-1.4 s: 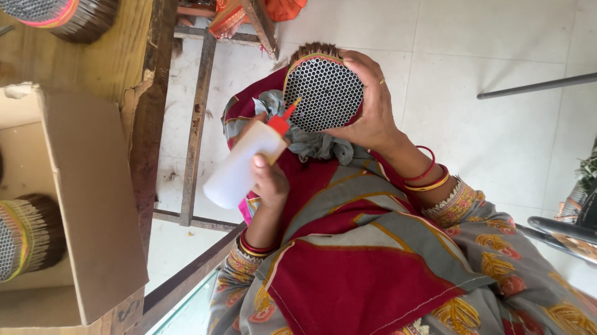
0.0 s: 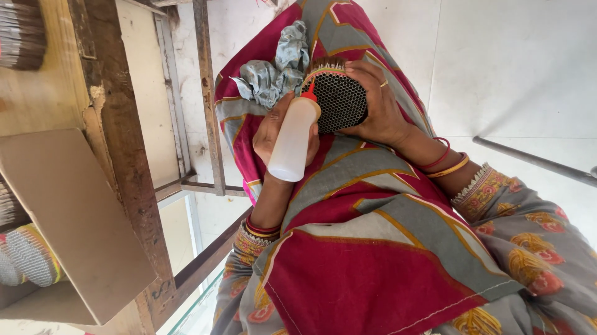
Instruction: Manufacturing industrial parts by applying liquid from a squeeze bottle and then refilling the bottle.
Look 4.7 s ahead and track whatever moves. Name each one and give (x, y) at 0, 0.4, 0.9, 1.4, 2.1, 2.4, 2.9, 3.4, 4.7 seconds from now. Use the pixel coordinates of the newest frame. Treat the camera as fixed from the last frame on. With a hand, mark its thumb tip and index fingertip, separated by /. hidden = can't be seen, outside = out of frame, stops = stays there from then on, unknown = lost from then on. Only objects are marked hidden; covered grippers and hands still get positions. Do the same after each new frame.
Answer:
white squeeze bottle with red nozzle: (295, 137) (297, 138) (299, 143) (300, 145) (300, 145) (297, 147) stops
left hand: (315, 119)/(290, 94) (315, 118)/(289, 96) (319, 125)/(295, 101) (317, 126)/(289, 101) (317, 127)/(290, 103) (316, 129)/(295, 108) (317, 131)/(292, 106) (316, 132)/(298, 112) (313, 130)/(292, 112)

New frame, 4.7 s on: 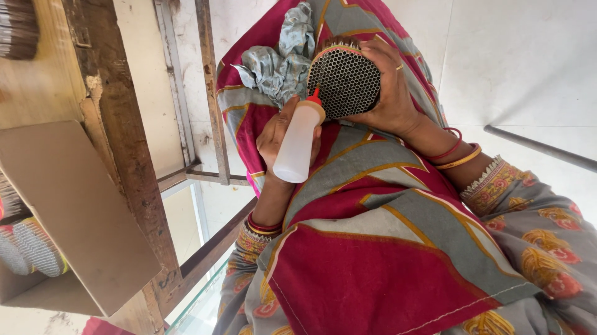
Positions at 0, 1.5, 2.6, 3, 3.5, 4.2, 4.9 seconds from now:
white squeeze bottle with red nozzle: (299, 139) (299, 144) (297, 148) (297, 151) (296, 151) (301, 152) (299, 144)
left hand: (318, 120)/(296, 101) (317, 126)/(299, 110) (317, 129)/(299, 113) (316, 133)/(293, 114) (315, 134)/(293, 113) (323, 136)/(301, 114) (320, 128)/(291, 99)
right hand: (335, 115)/(367, 52) (335, 114)/(371, 50) (337, 110)/(374, 45) (337, 110)/(376, 44) (339, 108)/(379, 40) (335, 110)/(372, 47) (337, 117)/(363, 58)

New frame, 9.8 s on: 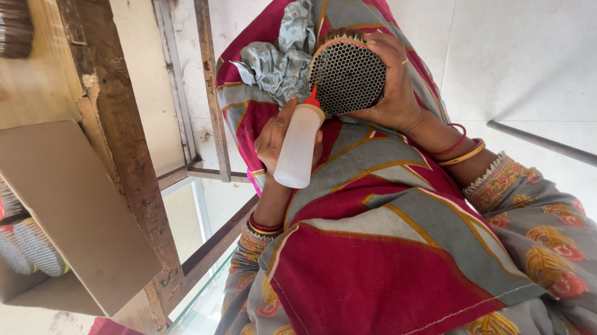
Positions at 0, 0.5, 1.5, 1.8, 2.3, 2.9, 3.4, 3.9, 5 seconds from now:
round bundle of metal-ferruled brush heads: (348, 73) (348, 72) (350, 69) (351, 69) (352, 67) (352, 67) (351, 67) (351, 68) (345, 86)
left hand: (320, 125)/(289, 97) (319, 127)/(290, 99) (318, 127)/(290, 101) (314, 123)/(289, 101) (315, 126)/(292, 104) (320, 133)/(294, 109) (324, 134)/(299, 110) (322, 136)/(297, 110) (318, 117)/(289, 95)
right hand: (337, 111)/(372, 45) (338, 110)/(373, 44) (339, 107)/(375, 38) (339, 105)/(375, 40) (340, 104)/(378, 36) (337, 104)/(378, 37) (340, 105)/(377, 37) (338, 105)/(375, 40) (338, 117)/(361, 59)

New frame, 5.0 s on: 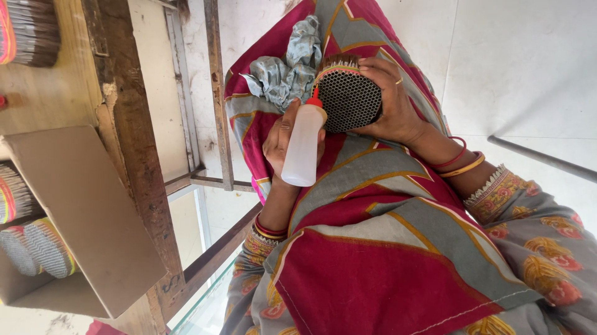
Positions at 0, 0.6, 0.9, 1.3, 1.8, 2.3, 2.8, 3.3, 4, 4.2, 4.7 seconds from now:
white squeeze bottle with red nozzle: (304, 142) (303, 146) (302, 145) (303, 148) (303, 147) (302, 147) (302, 148) (301, 149) (300, 147) (299, 151) (298, 155)
round bundle of metal-ferruled brush heads: (348, 96) (348, 94) (348, 92) (348, 92) (349, 89) (350, 87) (351, 84) (352, 83) (352, 82) (354, 81) (350, 88)
right hand: (341, 126)/(363, 70) (340, 125)/(366, 68) (342, 125)/(365, 67) (342, 123)/(367, 67) (342, 122)/(370, 63) (341, 123)/(372, 61) (342, 122)/(375, 58) (342, 121)/(375, 57) (342, 119)/(376, 55) (342, 117)/(377, 53) (342, 123)/(372, 63)

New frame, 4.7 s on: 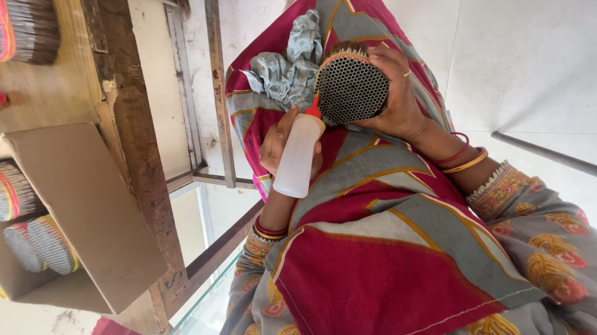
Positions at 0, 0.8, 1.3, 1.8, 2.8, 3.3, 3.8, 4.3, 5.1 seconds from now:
white squeeze bottle with red nozzle: (299, 153) (304, 140) (301, 144) (301, 144) (301, 145) (302, 146) (285, 145) (295, 151) (323, 138)
round bundle of metal-ferruled brush heads: (353, 85) (351, 90) (351, 89) (351, 88) (354, 81) (356, 79) (365, 70) (383, 44) outside
left hand: (321, 127)/(303, 110) (321, 122)/(294, 100) (320, 126)/(292, 104) (319, 125)/(298, 106) (320, 126)/(293, 107) (321, 128)/(298, 107) (306, 132)/(290, 105) (315, 142)/(293, 113) (359, 116)/(325, 70)
right hand: (344, 121)/(375, 59) (343, 122)/(367, 64) (343, 122)/(369, 64) (344, 121)/(370, 62) (345, 119)/(378, 54) (345, 118)/(378, 53) (349, 108)/(396, 35) (356, 89)/(427, 11) (379, 28)/outside

